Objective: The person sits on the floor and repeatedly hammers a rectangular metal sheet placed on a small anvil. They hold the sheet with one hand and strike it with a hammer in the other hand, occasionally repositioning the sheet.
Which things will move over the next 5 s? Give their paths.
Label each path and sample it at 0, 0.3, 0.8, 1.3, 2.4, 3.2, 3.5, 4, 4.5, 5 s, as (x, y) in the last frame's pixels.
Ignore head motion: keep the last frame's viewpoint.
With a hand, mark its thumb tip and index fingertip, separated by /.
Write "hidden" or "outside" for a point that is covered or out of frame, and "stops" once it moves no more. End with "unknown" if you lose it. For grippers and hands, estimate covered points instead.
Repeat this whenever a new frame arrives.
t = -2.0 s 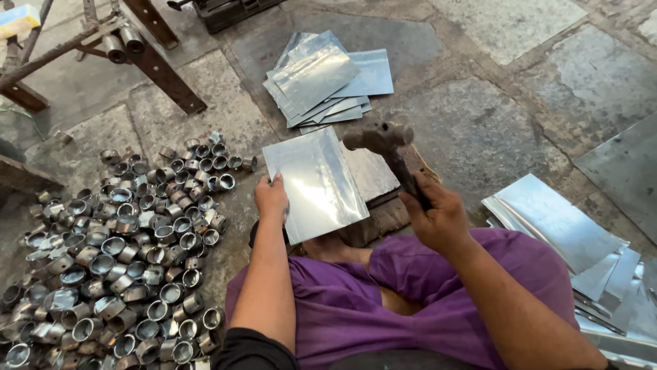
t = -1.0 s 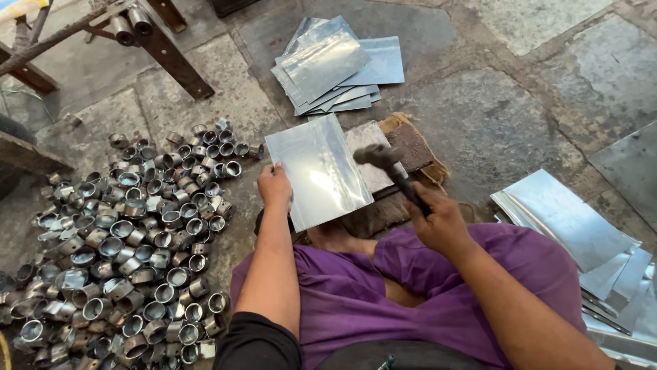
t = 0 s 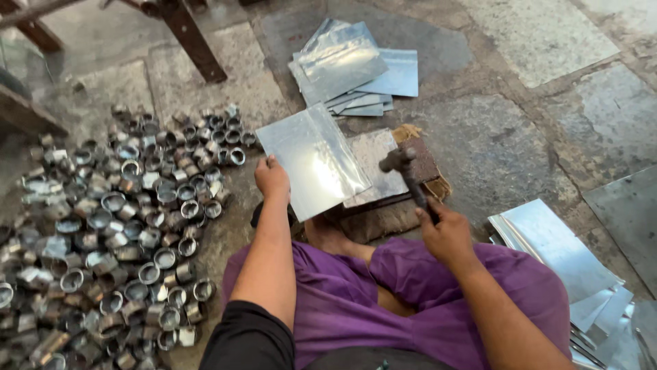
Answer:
ball-peen hammer: (409, 178) (400, 179) (515, 167) (419, 154) (369, 172) (385, 165) (404, 150) (419, 153) (410, 149) (395, 165)
rectangular metal sheet: (313, 161) (316, 159) (320, 152) (324, 151) (337, 159) (341, 164) (342, 169) (344, 176) (344, 181) (315, 173)
left hand: (271, 152)/(276, 156) (284, 151)/(281, 154) (296, 150)/(282, 147) (299, 148)/(287, 145) (311, 153)/(301, 148) (314, 157)/(305, 150) (314, 161)/(304, 153) (316, 165)/(306, 156) (317, 171)/(308, 164) (285, 164)/(289, 162)
right hand: (418, 210)/(424, 197) (412, 206)/(419, 199) (463, 199)/(473, 176) (414, 194)/(417, 181) (390, 201)/(394, 178) (395, 193)/(401, 173) (405, 189)/(410, 170) (410, 185)/(420, 162) (403, 180)/(412, 156) (395, 188)/(400, 176)

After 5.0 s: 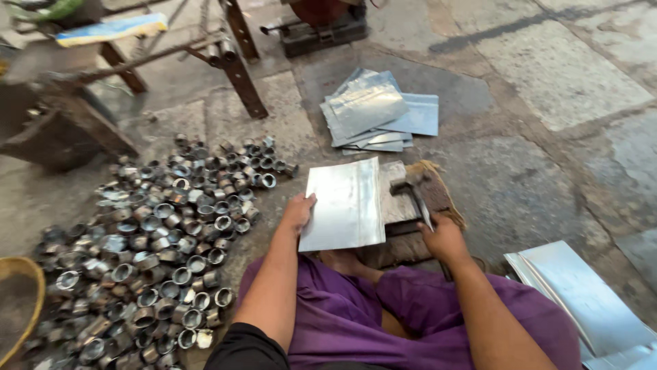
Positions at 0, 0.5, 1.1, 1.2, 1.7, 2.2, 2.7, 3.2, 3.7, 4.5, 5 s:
rectangular metal sheet: (343, 205) (334, 166) (382, 102) stops
rectangular metal sheet: (583, 295) (583, 295) (583, 295) (583, 295) (583, 295) (583, 295) (596, 299) (586, 291) (574, 287) (594, 275) (588, 213)
left hand: (316, 194)/(320, 193) (316, 173)/(330, 175) (363, 165)/(363, 164) (361, 185)/(360, 182) (335, 192)/(333, 193) (334, 192)/(333, 192) (339, 195)/(338, 195) (341, 194)/(340, 194) (342, 199)/(341, 198) (342, 197)/(341, 197) (370, 197)/(372, 195)
right hand: (418, 224)/(424, 214) (410, 230)/(421, 205) (424, 226)/(439, 206) (432, 223)/(449, 200) (634, 287)/(637, 284) (577, 355)/(592, 341) (593, 347)/(604, 335) (630, 336)/(642, 326) (578, 340)/(614, 353) (625, 321)/(619, 315) outside/(651, 261)

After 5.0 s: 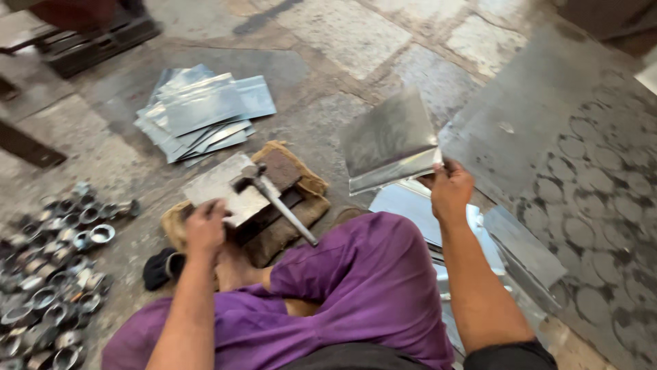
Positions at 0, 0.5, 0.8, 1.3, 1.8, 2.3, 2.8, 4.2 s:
ball-peen hammer: (270, 197) (270, 197) (270, 197) (270, 197) (270, 197) (263, 195) (248, 220) (250, 203)
rectangular metal sheet: (390, 142) (222, 204) (80, 198) (188, 221) (181, 209) (172, 199) (170, 196) (163, 192)
left hand: (221, 203)/(224, 200) (169, 207)/(193, 201) (99, 212)/(129, 204) (156, 229)/(164, 242) (166, 219)/(158, 222) (168, 207)/(143, 212) (170, 202)/(145, 206) (166, 200)/(141, 206)
right hand: (436, 164)/(431, 159) (292, 211)/(283, 210) (301, 194)/(304, 179) (328, 219)/(333, 201) (298, 214)/(301, 198) (270, 220)/(274, 223) (276, 247)/(277, 229) (279, 225)/(289, 239)

